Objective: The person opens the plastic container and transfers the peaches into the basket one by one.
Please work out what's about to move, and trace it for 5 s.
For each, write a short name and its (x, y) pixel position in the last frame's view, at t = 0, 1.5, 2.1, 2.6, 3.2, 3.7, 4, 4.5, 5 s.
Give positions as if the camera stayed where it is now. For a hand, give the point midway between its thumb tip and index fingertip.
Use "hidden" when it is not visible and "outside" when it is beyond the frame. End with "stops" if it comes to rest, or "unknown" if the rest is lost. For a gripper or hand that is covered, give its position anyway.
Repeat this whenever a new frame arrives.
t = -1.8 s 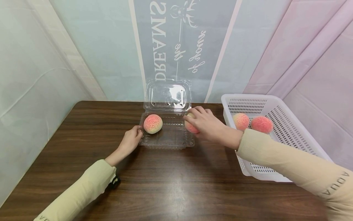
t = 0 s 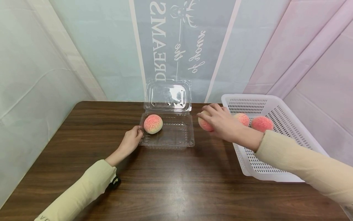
pink and yellow peach: (207, 122) (221, 118) (226, 118) (231, 118) (237, 119) (243, 119) (244, 120) (244, 122) (244, 127)
right hand: (206, 125) (220, 121) (226, 120) (231, 119) (237, 120) (242, 120) (243, 121) (245, 124) (246, 129)

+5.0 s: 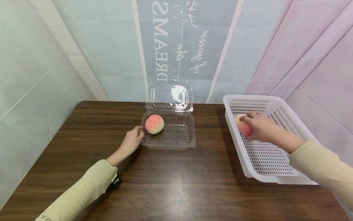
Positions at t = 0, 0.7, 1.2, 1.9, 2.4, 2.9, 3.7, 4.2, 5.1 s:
pink and yellow peach: (247, 128) (247, 133) (248, 137) (250, 140) stops
right hand: (248, 129) (246, 136) (245, 140) (246, 139) (247, 136) (247, 132) (244, 129) (239, 127) (231, 128)

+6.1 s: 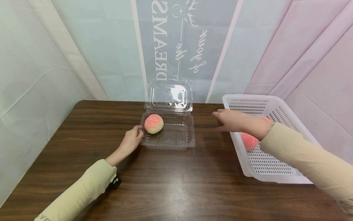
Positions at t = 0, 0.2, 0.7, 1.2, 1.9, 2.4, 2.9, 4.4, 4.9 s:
right hand: (219, 125) (217, 125) (210, 125) (205, 127) (199, 128) (194, 128) (188, 125) (177, 122) (174, 123)

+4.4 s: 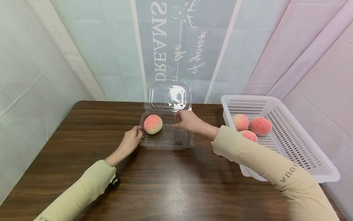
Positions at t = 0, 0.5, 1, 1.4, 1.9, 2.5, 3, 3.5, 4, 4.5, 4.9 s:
right hand: (176, 122) (173, 123) (171, 122) (168, 122) (163, 122) (160, 122) (157, 122) (153, 123) (152, 123) (151, 126) (153, 133)

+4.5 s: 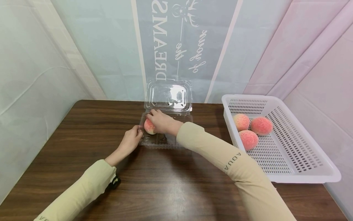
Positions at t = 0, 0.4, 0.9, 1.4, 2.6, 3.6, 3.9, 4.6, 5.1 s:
pink and yellow peach: (153, 125) (156, 129) (160, 131) (163, 130) (168, 126) (175, 126) (178, 126) (184, 124) (188, 124)
right hand: (152, 125) (154, 132) (158, 133) (161, 133) (166, 130) (175, 131) (178, 131) (185, 131) (188, 129)

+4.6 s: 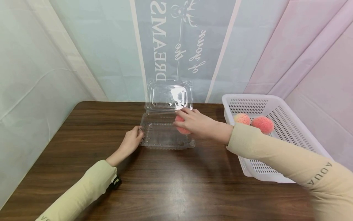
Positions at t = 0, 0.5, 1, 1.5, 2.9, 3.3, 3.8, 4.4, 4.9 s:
pink and yellow peach: (184, 125) (188, 124) (192, 124) (197, 124) (212, 119) (217, 115) (224, 110) (233, 107) (240, 105)
right hand: (185, 131) (188, 129) (191, 128) (196, 126) (212, 124) (217, 120) (224, 115) (233, 110) (241, 109)

